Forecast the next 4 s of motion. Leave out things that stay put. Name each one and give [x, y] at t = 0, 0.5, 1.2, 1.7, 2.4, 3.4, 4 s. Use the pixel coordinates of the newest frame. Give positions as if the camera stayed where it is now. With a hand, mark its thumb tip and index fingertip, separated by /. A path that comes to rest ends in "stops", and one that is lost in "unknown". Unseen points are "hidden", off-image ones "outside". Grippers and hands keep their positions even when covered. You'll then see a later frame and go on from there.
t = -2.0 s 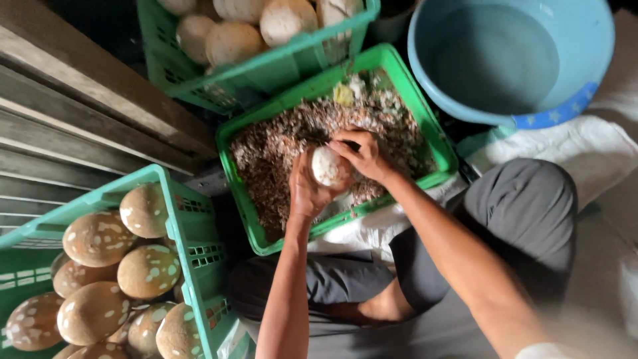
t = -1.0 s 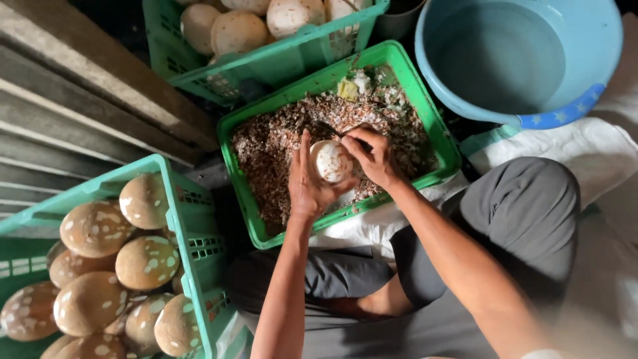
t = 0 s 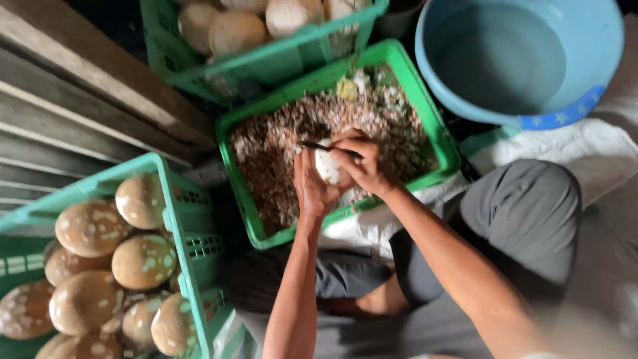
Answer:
small dark peeling knife: [323, 148] [329, 143] [334, 140] [338, 137] [327, 146] [355, 117] hidden
left hand: [354, 180]/[319, 140] [359, 175]/[315, 136] [362, 175]/[316, 139] [356, 170]/[313, 143] [353, 178]/[312, 137] [364, 181]/[306, 129] [355, 174]/[311, 135]
right hand: [328, 153]/[328, 153] [334, 150]/[331, 148] [340, 143]/[338, 145] [340, 141]/[340, 140] [333, 151]/[330, 148] [361, 130]/[357, 129] [321, 136]/[319, 140]

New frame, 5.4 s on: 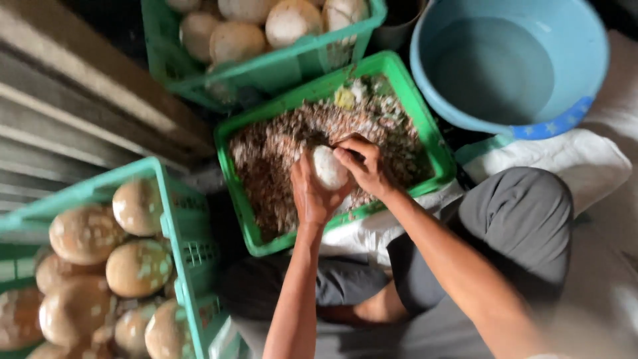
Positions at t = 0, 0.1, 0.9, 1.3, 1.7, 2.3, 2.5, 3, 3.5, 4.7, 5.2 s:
small dark peeling knife: [335, 146] [328, 150] [333, 144] [317, 158] [332, 144] [345, 149] [340, 150] [327, 153] [314, 157] [307, 165] [311, 163]
left hand: [352, 185]/[310, 148] [353, 184]/[312, 147] [354, 182]/[316, 144] [350, 188]/[315, 144] [349, 185]/[312, 147] [363, 187]/[312, 141] [357, 186]/[321, 147] [359, 180]/[319, 144] [347, 165]/[314, 138] [349, 180]/[311, 145] [349, 179]/[308, 147]
right hand: [335, 147]/[334, 149] [328, 152]/[328, 154] [334, 145]/[333, 146] [323, 161]/[324, 160] [334, 153]/[333, 153] [343, 151]/[340, 148] [327, 150]/[327, 150] [326, 158]/[325, 158] [323, 160]/[325, 160] [324, 161]/[320, 164] [321, 165]/[322, 163]

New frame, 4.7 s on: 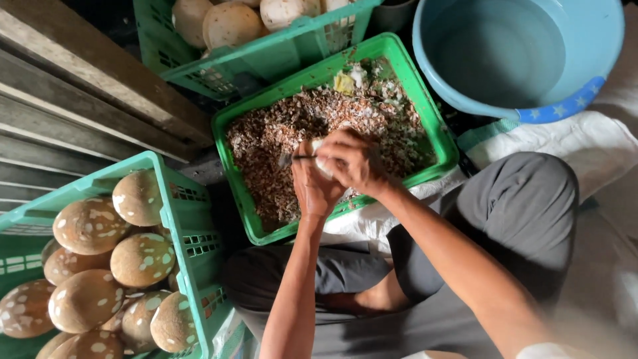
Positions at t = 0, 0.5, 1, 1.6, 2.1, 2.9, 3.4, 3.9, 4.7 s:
partly peeled coconut: [325, 158] [326, 156] [331, 162] [337, 162] [326, 160] [330, 156] [331, 157] [319, 167] [327, 163]
small dark peeling knife: [307, 158] [311, 156] [337, 136] [353, 120] [309, 155] [328, 142] [339, 135] [333, 138] [348, 118]
left hand: [351, 173]/[311, 137] [350, 172]/[308, 140] [356, 179]/[310, 144] [357, 186]/[314, 125] [360, 174]/[322, 132] [358, 174]/[323, 138] [355, 176]/[318, 139] [344, 183]/[304, 143] [353, 177]/[311, 138]
right hand: [324, 154]/[321, 157] [321, 158]/[322, 156] [340, 141]/[338, 145] [356, 131]/[355, 131] [320, 154]/[320, 153] [332, 149]/[330, 150] [343, 140]/[340, 144] [335, 145]/[330, 151] [351, 127]/[351, 130]

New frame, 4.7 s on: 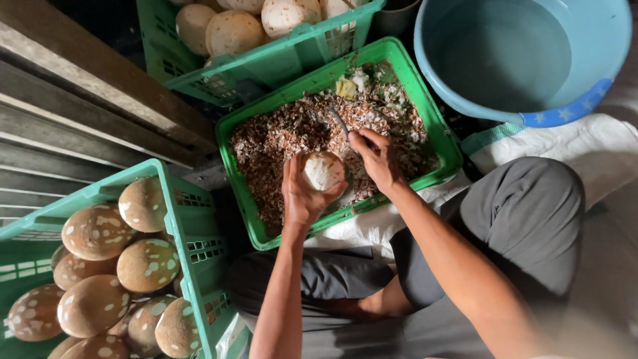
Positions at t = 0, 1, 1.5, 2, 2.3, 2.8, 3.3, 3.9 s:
small dark peeling knife: [343, 127] [338, 146] [298, 160] [305, 160] [305, 163] [312, 161] [314, 153] [304, 152]
left hand: [349, 185]/[307, 147] [352, 181]/[309, 152] [345, 187]/[310, 148] [350, 185]/[312, 152] [350, 184]/[311, 149] [349, 184]/[316, 150] [349, 182]/[304, 147] [356, 184]/[319, 154]
right hand: [346, 136]/[346, 138] [336, 146]/[335, 149] [318, 159]/[316, 163] [316, 161]/[315, 160] [313, 165]/[313, 163] [319, 164]/[321, 169] [325, 156]/[326, 155] [311, 150]/[314, 151]

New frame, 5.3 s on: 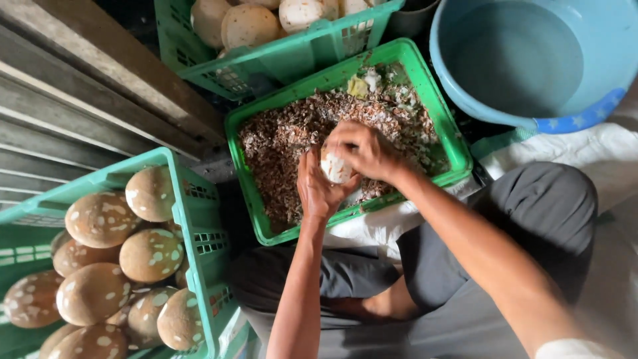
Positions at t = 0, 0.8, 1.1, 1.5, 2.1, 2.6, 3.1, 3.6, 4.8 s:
partly peeled coconut: [338, 164] [338, 163] [335, 163] [338, 163] [340, 163] [333, 166] [329, 172] [326, 173] [339, 166]
small dark peeling knife: [321, 146] [320, 149] [318, 156] [332, 140] [344, 143] [323, 157] [299, 172] [297, 181] [315, 143]
left hand: [361, 177]/[323, 145] [361, 177]/[326, 147] [360, 176]/[321, 144] [363, 177]/[324, 143] [363, 176]/[324, 146] [364, 180]/[326, 144] [354, 174]/[335, 168] [351, 178]/[324, 155] [367, 181]/[325, 146]
right hand: [330, 145]/[330, 148] [336, 149]/[333, 150] [335, 156]/[334, 158] [341, 145]/[341, 144] [351, 143]/[349, 146] [336, 148]/[336, 148] [314, 162]/[318, 167] [303, 175]/[308, 172] [325, 143]/[327, 146]

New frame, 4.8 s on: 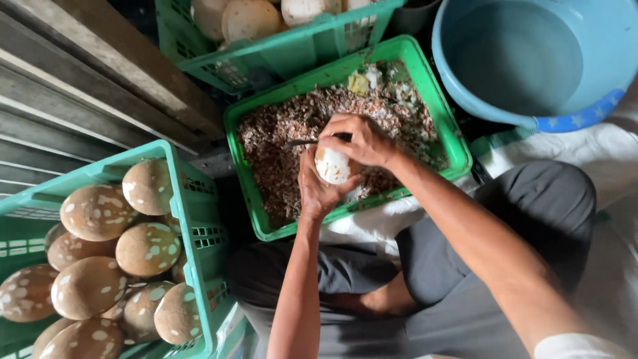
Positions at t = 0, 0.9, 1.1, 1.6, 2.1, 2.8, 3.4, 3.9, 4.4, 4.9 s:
partly peeled coconut: [335, 164] [329, 164] [333, 159] [336, 152] [334, 150] [327, 146] [341, 151] [339, 148] [332, 154] [325, 158]
small dark peeling knife: [312, 141] hidden hidden [322, 132] [332, 128] [326, 131] [382, 95] [376, 100] [307, 145] [300, 162]
left hand: [363, 179]/[321, 144] [360, 178]/[315, 141] [360, 180]/[313, 136] [360, 172]/[328, 142] [362, 163]/[323, 132] [354, 162]/[322, 134] [366, 176]/[326, 119] [368, 158]/[325, 121] [362, 162]/[324, 127] [353, 156]/[329, 137]
right hand: [322, 140]/[323, 144] [324, 146]/[323, 151] [349, 126]/[347, 127] [332, 134]/[331, 133] [339, 132]/[341, 131] [340, 134]/[340, 136] [387, 101]/[381, 99] [382, 106]/[377, 106] [327, 141]/[325, 143] [313, 156]/[317, 156]

